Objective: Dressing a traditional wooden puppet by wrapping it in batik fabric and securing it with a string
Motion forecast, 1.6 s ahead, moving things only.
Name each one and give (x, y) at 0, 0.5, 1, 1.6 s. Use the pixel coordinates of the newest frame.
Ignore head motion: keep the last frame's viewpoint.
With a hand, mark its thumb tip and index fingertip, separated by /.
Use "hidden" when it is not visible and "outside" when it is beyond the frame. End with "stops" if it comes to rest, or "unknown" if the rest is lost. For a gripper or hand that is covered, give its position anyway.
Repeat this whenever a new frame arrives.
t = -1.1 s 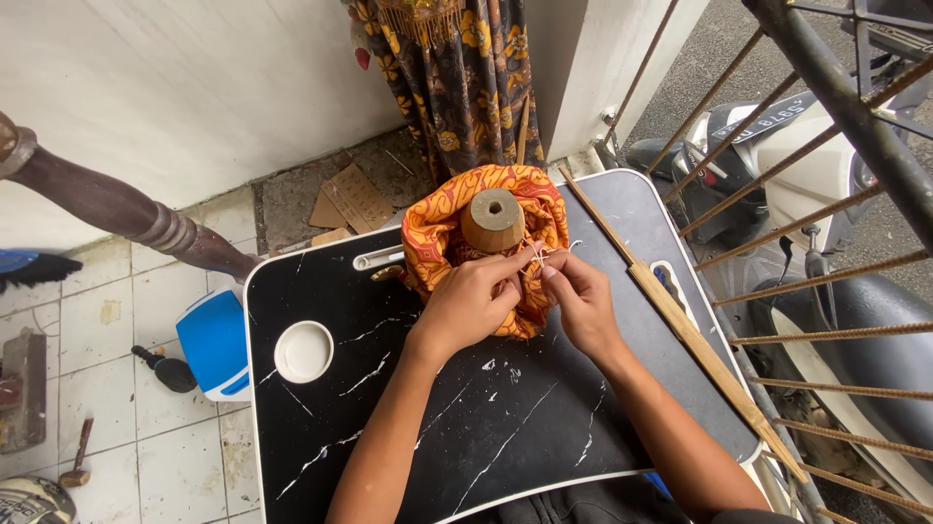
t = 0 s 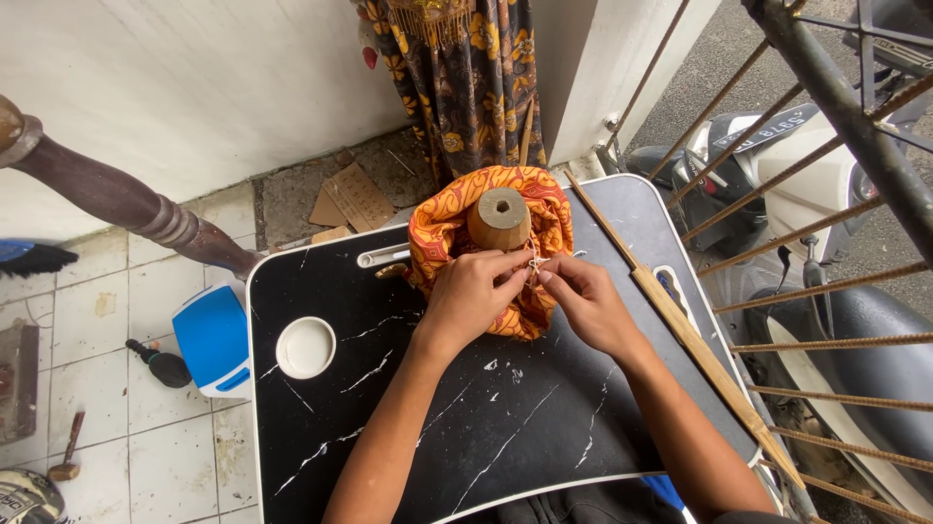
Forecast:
thin white string: (535, 265) (526, 272) (504, 269) (503, 266)
left hand: (524, 270)/(534, 253) (506, 270)/(511, 264) (432, 275)/(435, 281) (487, 271)/(480, 271)
right hand: (540, 271)/(530, 287) (544, 269)/(535, 285) (540, 268)/(534, 275) (526, 261)/(531, 247)

